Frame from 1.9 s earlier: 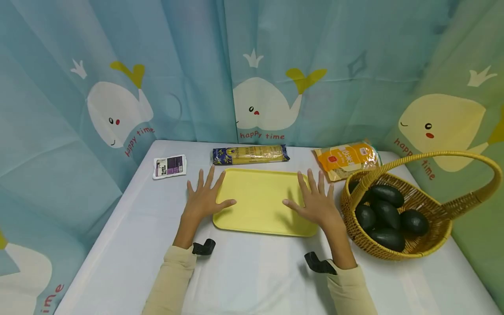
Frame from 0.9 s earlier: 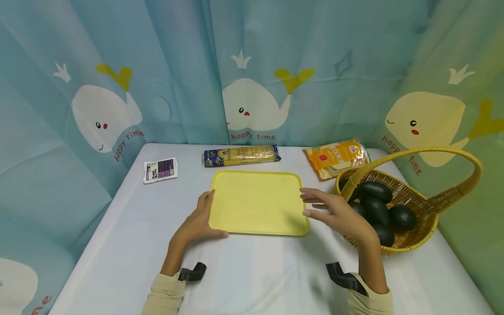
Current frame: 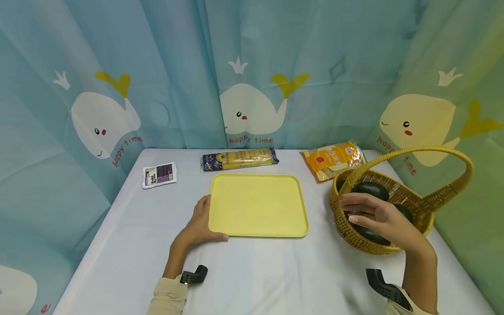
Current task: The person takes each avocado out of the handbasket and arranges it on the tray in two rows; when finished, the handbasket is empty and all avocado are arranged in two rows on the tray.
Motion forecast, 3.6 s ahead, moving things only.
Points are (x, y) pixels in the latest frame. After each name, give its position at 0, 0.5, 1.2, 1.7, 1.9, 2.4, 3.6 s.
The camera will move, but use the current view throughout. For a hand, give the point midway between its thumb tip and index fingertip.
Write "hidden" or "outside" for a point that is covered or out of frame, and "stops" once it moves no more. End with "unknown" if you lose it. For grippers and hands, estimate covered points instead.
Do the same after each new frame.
right hand: (358, 208) (385, 191) (383, 183) (380, 186) (378, 187) (376, 186) (383, 181)

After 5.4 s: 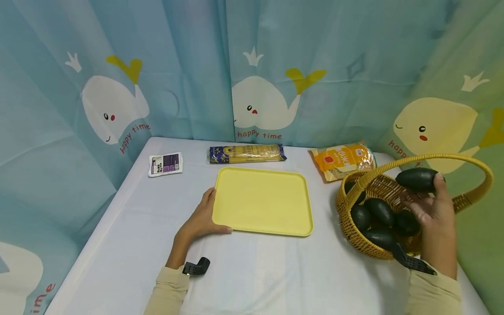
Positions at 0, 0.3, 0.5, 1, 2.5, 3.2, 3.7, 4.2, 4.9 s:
dark green avocado: hidden (425, 188) (421, 187) (409, 186) (360, 222) (316, 204) (292, 193) (272, 188) (250, 185)

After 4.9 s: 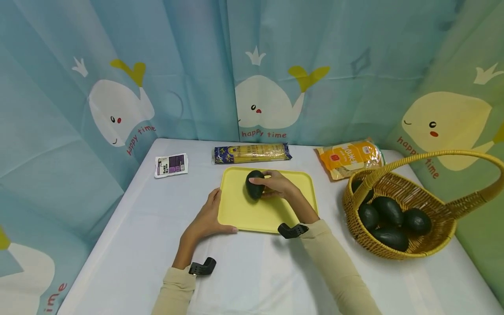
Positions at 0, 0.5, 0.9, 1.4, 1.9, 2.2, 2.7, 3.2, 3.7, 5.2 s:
dark green avocado: (255, 185) (243, 181) (237, 179) (231, 175) stops
right hand: (265, 176) (255, 173) (248, 173) (243, 167) (242, 166) (243, 166) (244, 167) (244, 167) (247, 166) (273, 180)

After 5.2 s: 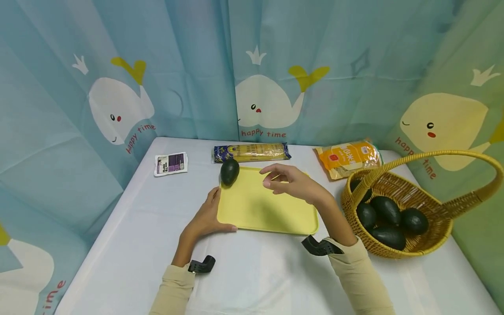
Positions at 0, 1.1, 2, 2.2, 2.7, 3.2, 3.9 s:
right hand: (272, 179) (367, 208) (390, 180) (385, 179) (379, 184) (373, 186) (371, 188)

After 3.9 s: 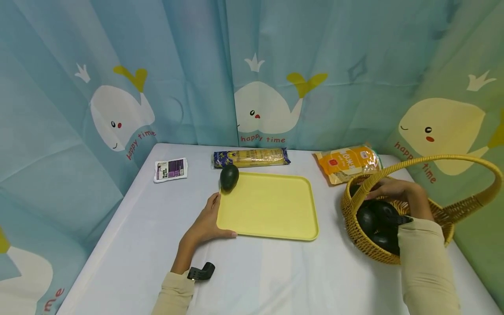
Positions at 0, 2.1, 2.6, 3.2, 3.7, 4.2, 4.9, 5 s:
dark green avocado: (361, 192) (374, 188) (381, 187) (383, 186) (384, 189) (384, 199) (382, 221) (380, 224)
right hand: (371, 192) (373, 189) (381, 185) (386, 177) (396, 179) (395, 193) (392, 214) (390, 215)

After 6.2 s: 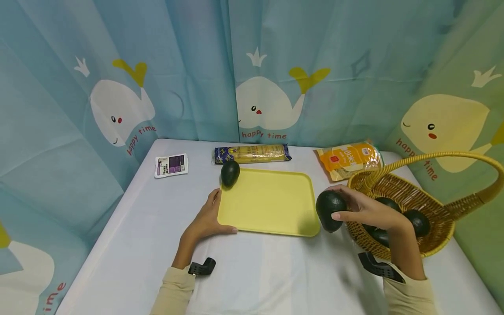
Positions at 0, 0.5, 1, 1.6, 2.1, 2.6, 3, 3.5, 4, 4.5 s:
dark green avocado: (331, 210) (312, 200) (300, 191) (283, 183) (274, 180) (268, 177) stops
right hand: (340, 203) (321, 193) (311, 183) (294, 176) (284, 173) (280, 170) stops

